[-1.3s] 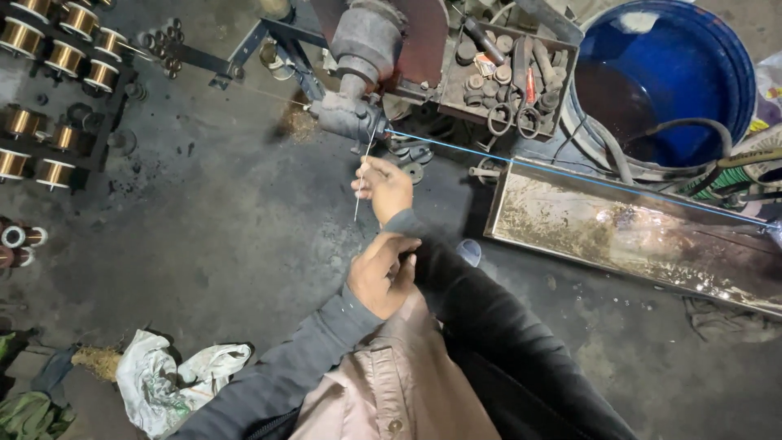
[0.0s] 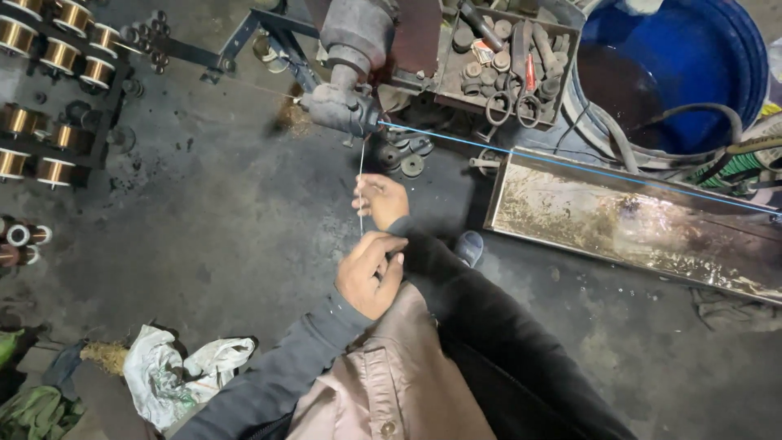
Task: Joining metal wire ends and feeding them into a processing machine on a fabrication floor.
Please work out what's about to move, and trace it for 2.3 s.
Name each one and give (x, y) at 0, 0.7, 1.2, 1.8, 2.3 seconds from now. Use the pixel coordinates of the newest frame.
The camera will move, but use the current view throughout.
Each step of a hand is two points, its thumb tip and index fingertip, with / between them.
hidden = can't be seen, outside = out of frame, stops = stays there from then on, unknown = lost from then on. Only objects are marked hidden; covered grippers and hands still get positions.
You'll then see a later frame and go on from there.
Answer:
thin metal rod tool: (360, 186) (373, 190) (382, 172) stops
left hand: (395, 250)/(407, 242) (397, 238)/(408, 229) (373, 213)/(370, 205) (374, 222)/(371, 214) (372, 222)/(369, 214)
right hand: (359, 184)/(359, 177) (374, 201)/(370, 196) (381, 190)/(379, 179) stops

